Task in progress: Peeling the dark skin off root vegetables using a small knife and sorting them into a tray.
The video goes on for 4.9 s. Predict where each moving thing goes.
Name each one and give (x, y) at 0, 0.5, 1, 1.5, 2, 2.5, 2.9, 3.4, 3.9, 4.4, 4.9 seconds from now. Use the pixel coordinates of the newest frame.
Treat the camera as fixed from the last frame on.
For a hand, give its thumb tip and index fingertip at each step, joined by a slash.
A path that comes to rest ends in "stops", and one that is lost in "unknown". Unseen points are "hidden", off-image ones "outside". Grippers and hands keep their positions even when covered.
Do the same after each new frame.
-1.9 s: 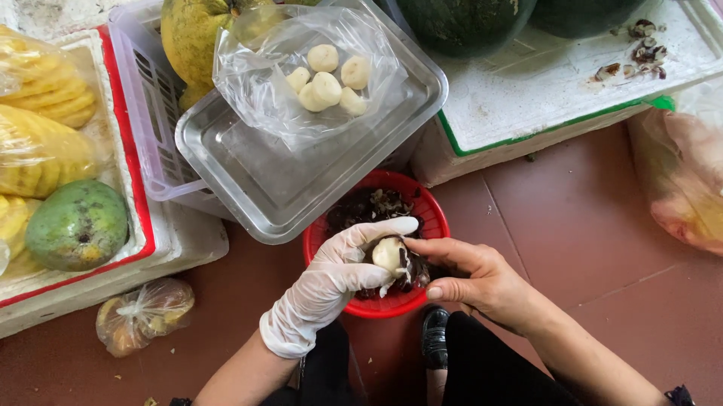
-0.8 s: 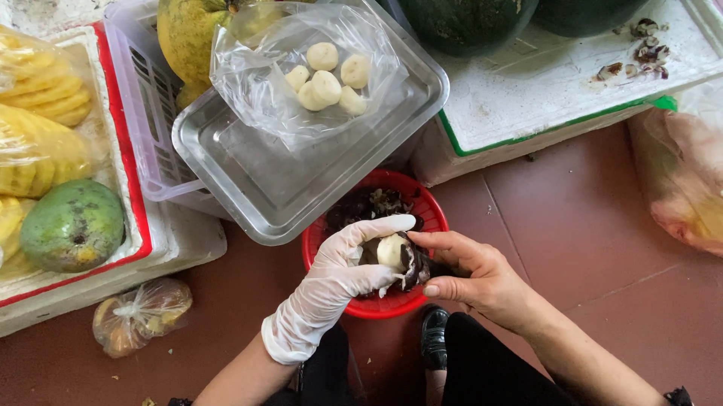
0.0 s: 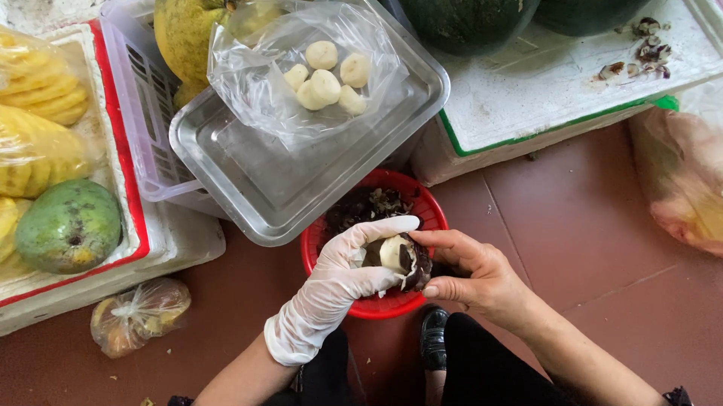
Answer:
small dark-bladed knife: (444, 271) (474, 279) (437, 275) (438, 268) (434, 268) (460, 275) (435, 268) stops
left hand: (403, 291)/(404, 232) (396, 277)/(395, 218) (395, 267)/(391, 215) (395, 267)/(402, 217) (400, 257)/(391, 207) (402, 260)/(385, 199) (404, 256)/(386, 195) (403, 260)/(391, 201) (396, 273)/(390, 199) (396, 286)/(400, 210) (401, 264)/(402, 227)
right hand: (416, 291)/(408, 237) (462, 253)/(436, 225) (422, 289)/(409, 232) (427, 275)/(414, 236) (425, 283)/(421, 218) (437, 265)/(430, 223) (415, 287)/(410, 233) (421, 290)/(415, 236) (425, 293)/(414, 235) (429, 291)/(415, 245) (425, 289)/(414, 237)

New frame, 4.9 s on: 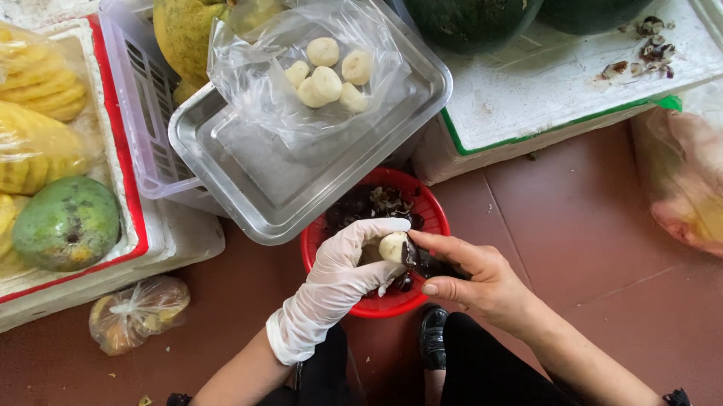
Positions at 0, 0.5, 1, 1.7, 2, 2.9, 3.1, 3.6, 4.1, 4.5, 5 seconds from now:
small dark-bladed knife: (441, 267) (442, 272) (443, 276) (439, 271) (438, 271) (439, 272) (440, 271) (441, 269) (460, 285) (442, 275) (446, 268)
left hand: (402, 263)/(403, 226) (408, 272)/(404, 233) (407, 277)/(409, 237) (397, 239)/(405, 211) (397, 241)/(406, 213) (409, 272)/(403, 221) (410, 279)/(406, 221) (412, 289)/(409, 233) (411, 286)/(413, 225) (407, 281)/(407, 227) (413, 277)/(406, 223)
right hand: (426, 289)/(414, 236) (420, 293)/(411, 245) (424, 289)/(415, 245) (419, 294)/(411, 239) (422, 297)/(411, 240) (422, 295)/(412, 255) (419, 291)/(410, 251) (418, 288)/(409, 250) (440, 286)/(422, 233) (422, 298)/(411, 236) (421, 283)/(413, 234)

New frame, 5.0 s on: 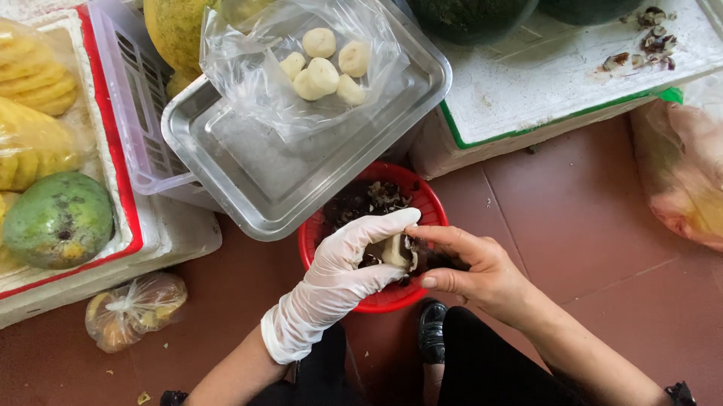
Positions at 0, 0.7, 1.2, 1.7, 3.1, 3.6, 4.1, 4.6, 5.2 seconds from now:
partly peeled water chestnut: (395, 250) (389, 235) (389, 238) (387, 233) (391, 242) (390, 233) (390, 241) (388, 238) (384, 239)
left hand: (411, 272)/(404, 217) (398, 260)/(391, 209) (397, 262)/(399, 210) (396, 253)/(397, 208) (402, 262)/(390, 193) (397, 245)/(402, 209) (398, 251)/(406, 213) (402, 259)/(403, 213) (396, 257)/(401, 212)
right hand: (418, 278)/(410, 229) (417, 295)/(408, 230) (417, 284)/(414, 223) (419, 278)/(414, 218) (415, 278)/(409, 227) (417, 282)/(411, 232) (420, 281)/(409, 233) (430, 282)/(409, 232) (417, 281)/(408, 231)

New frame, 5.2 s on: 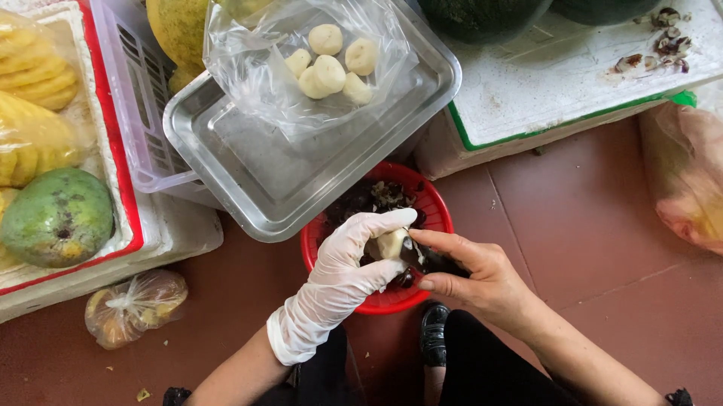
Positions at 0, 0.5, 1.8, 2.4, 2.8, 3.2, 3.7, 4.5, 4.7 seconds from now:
small dark-bladed knife: (441, 263) (439, 269) (444, 266) (444, 266) (446, 264) (444, 267) (450, 285) (447, 280) (447, 268)
left hand: (403, 261)/(409, 216) (411, 266)/(410, 218) (409, 275)/(405, 222) (411, 276)/(408, 215) (403, 258)/(410, 218) (404, 258)/(411, 218) (410, 257)/(409, 215) (409, 246)/(406, 215) (415, 258)/(401, 204)

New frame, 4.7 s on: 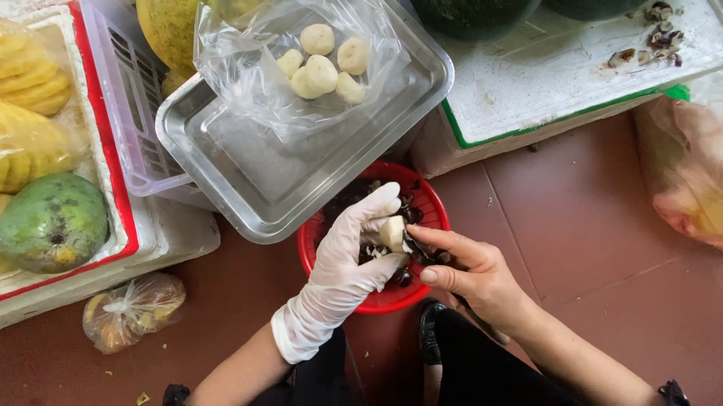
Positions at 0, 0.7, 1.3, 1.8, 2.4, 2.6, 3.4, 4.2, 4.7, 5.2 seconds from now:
left hand: (410, 255)/(395, 201) (414, 259)/(405, 225) (410, 263)/(402, 224) (405, 258)/(396, 224) (393, 254)/(406, 223) (396, 259)/(399, 222) (399, 255)/(400, 220) (405, 254)/(394, 206) (404, 253)/(400, 209) (402, 256)/(404, 221)

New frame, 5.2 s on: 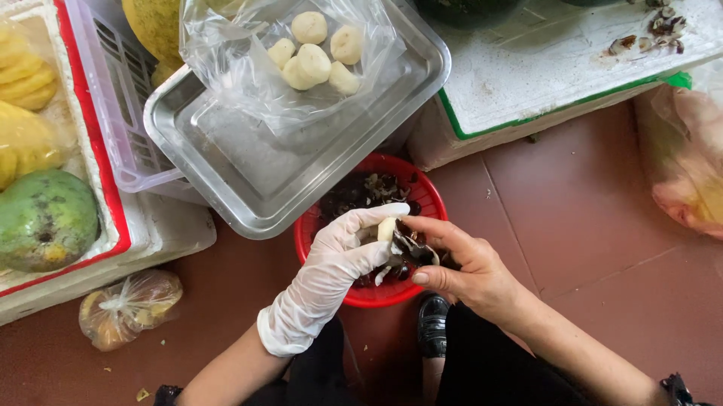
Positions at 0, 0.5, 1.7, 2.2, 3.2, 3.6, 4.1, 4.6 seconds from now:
small dark-bladed knife: (433, 258) (423, 258) (421, 271) (423, 267) (426, 265) (428, 268) (429, 264) (436, 272)
left hand: (399, 251)/(401, 215) (394, 253)/(381, 211) (385, 245)/(382, 204) (390, 250)/(384, 215) (375, 243)/(380, 210) (376, 243)/(378, 210) (384, 247)/(381, 212) (385, 245)/(381, 211)
right hand: (411, 274)/(405, 224) (404, 269)/(394, 226) (404, 292)/(397, 221) (404, 284)/(398, 236) (415, 284)/(409, 218) (422, 288)/(413, 230) (425, 279)/(413, 231) (425, 271)/(408, 234)

